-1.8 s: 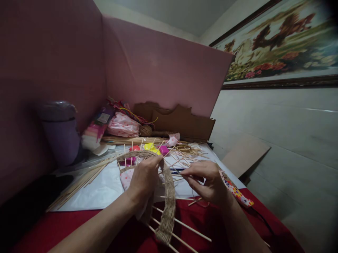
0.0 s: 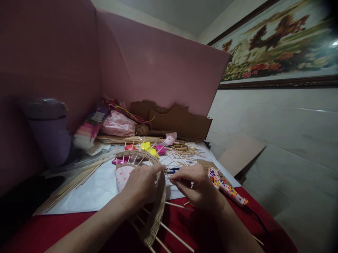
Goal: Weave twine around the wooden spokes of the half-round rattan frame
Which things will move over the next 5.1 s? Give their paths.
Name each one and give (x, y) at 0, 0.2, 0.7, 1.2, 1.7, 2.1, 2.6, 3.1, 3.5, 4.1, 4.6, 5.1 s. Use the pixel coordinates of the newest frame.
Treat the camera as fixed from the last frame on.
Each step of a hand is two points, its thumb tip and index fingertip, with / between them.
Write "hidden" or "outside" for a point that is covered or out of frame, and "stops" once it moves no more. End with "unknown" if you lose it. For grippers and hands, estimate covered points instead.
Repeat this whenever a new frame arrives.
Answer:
half-round woven frame with wooden spokes: (145, 190) (146, 188) (140, 181) (138, 177) (139, 178) (139, 177) (140, 177) (136, 172) (135, 174) (135, 174) (136, 169) (138, 168)
strand of jute twine: (168, 178) (168, 182) (171, 172) (172, 166) (168, 170) (167, 169) (167, 168) (168, 174) (167, 180) (171, 183) (185, 184) (184, 186)
left hand: (160, 183)/(165, 170) (160, 180)/(166, 167) (146, 171)/(161, 159) (141, 167)/(157, 151) (145, 165)/(157, 148) (149, 165)/(158, 147) (161, 163)/(160, 146) (158, 158)/(153, 144) (157, 157)/(151, 143) (158, 156)/(153, 143) (161, 151)/(155, 140) (161, 150)/(156, 141)
right hand: (175, 181)/(170, 184) (175, 183)/(170, 187) (176, 175)/(175, 180) (180, 167)/(176, 166) (174, 175)/(168, 170) (173, 173)/(169, 169) (172, 172)/(168, 169) (172, 176)/(171, 177) (170, 181)/(167, 183) (179, 185)/(176, 188) (197, 186)/(189, 192) (188, 188)/(184, 193)

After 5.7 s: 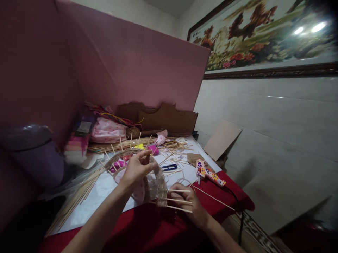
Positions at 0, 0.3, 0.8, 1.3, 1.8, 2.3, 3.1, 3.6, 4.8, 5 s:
half-round woven frame with wooden spokes: (140, 179) (141, 178) (144, 173) stops
strand of jute twine: (178, 183) (180, 181) (183, 175) (184, 175) (184, 176) (186, 176) (201, 193) (178, 215) (184, 198) (183, 193)
left hand: (159, 164)/(154, 152) (157, 164)/(154, 152) (173, 190)/(169, 177) (170, 185)/(175, 178) stops
right hand: (171, 194)/(169, 200) (171, 194)/(164, 188) (179, 181)/(173, 177) (176, 186)/(177, 184) (176, 192)/(178, 185) (181, 189)/(180, 188) (207, 197)/(208, 204) (184, 230)/(182, 236) (187, 198)/(186, 204) (185, 191)/(183, 194)

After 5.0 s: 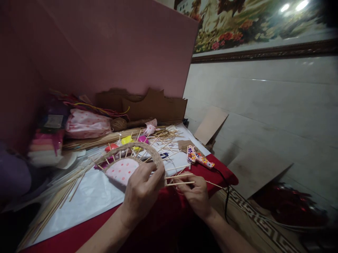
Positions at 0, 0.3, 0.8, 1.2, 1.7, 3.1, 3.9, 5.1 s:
strand of jute twine: (174, 181) (173, 176) (173, 173) (173, 176) (174, 182) (176, 187) (194, 174) (177, 175)
left hand: (160, 175)/(165, 167) (162, 173)/(165, 172) (162, 184)/(172, 178) (163, 184)/(172, 183) (163, 186)/(172, 181) (164, 186)/(173, 185) (164, 189)/(173, 185) (163, 191)/(171, 186)
right hand: (175, 179)/(173, 182) (170, 174)/(169, 177) (171, 174)/(171, 178) (174, 179)/(173, 183) (175, 183)/(172, 186) (178, 188)/(176, 194) (205, 180)/(202, 177) (179, 172)/(179, 177)

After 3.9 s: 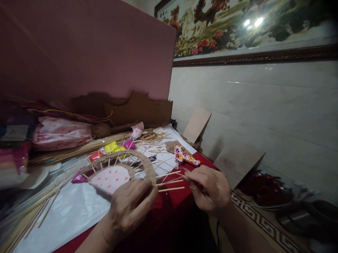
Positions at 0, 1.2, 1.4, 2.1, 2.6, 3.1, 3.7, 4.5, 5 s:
half-round woven frame with wooden spokes: (118, 176) (117, 178) (117, 177) (120, 179) (121, 179) (120, 180) (119, 180) (124, 177) (125, 183)
strand of jute twine: (178, 175) (165, 178) (165, 173) (159, 166) (156, 163) (166, 165) (156, 168) (157, 162) (154, 172)
left hand: (151, 195)/(159, 190) (149, 197)/(157, 191) (150, 197)/(158, 189) (153, 200)/(163, 193) (155, 198)/(163, 191) (153, 202)/(163, 192) (151, 205)/(162, 194) (148, 185)/(149, 184) (147, 177)/(144, 177)
right hand: (189, 179)/(186, 177) (166, 175)/(167, 180) (168, 170)/(169, 176) (162, 162)/(162, 162) (155, 162)/(159, 162) (167, 157)/(171, 160) (154, 165)/(158, 169) (157, 162)/(160, 165) (155, 171)/(156, 174)

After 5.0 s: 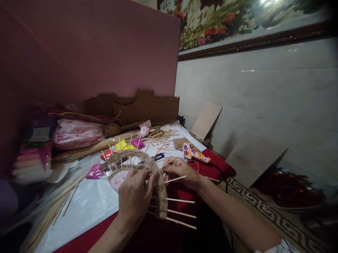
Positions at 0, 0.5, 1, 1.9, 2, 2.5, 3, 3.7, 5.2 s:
half-round woven frame with wooden spokes: (134, 180) (134, 186) (137, 188) (138, 190) (138, 190) (139, 191) (139, 190) (142, 189) (143, 184)
strand of jute twine: (162, 169) (168, 170) (169, 170) (168, 162) (166, 166) (161, 163) (160, 162) (164, 158) (161, 154)
left hand: (155, 174)/(152, 174) (165, 180)/(155, 186) (168, 187)/(158, 191) (170, 189)/(160, 193) (169, 189)/(161, 192) (168, 188)/(161, 194) (168, 188)/(160, 194) (171, 197)/(164, 200) (175, 203)/(164, 207)
right hand: (162, 169)/(164, 171) (168, 166)/(172, 167) (167, 162)/(170, 163) (165, 157)/(169, 157) (164, 160)/(168, 160) (159, 160)/(163, 160) (159, 159)/(162, 160) (162, 150)/(165, 151) (159, 151)/(162, 153)

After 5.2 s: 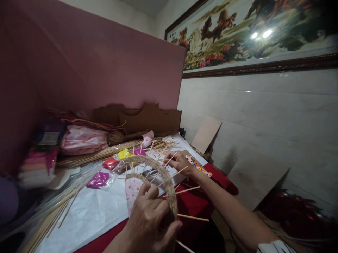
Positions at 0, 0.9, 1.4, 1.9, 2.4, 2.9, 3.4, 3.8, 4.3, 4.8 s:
half-round woven frame with wooden spokes: (147, 195) (146, 191) (146, 194) (147, 192) (148, 194) (140, 201) (136, 200) stops
strand of jute twine: (165, 165) (164, 168) (164, 168) (166, 166) (166, 169) (153, 169) stops
left hand: (178, 218)/(168, 221) (175, 213)/(165, 215) (176, 215)/(165, 215) (177, 222)/(166, 218) (178, 214)/(164, 215) (142, 178)/(145, 183) (138, 178)/(141, 178) (140, 178)/(147, 167) (140, 178)/(146, 165) (138, 180)/(146, 164)
right hand: (162, 161)/(165, 164) (164, 168)/(164, 172) (163, 169)/(163, 171) (168, 168)/(165, 169) (166, 169)/(171, 173) (151, 169)/(160, 172) (149, 169)/(156, 173) stops

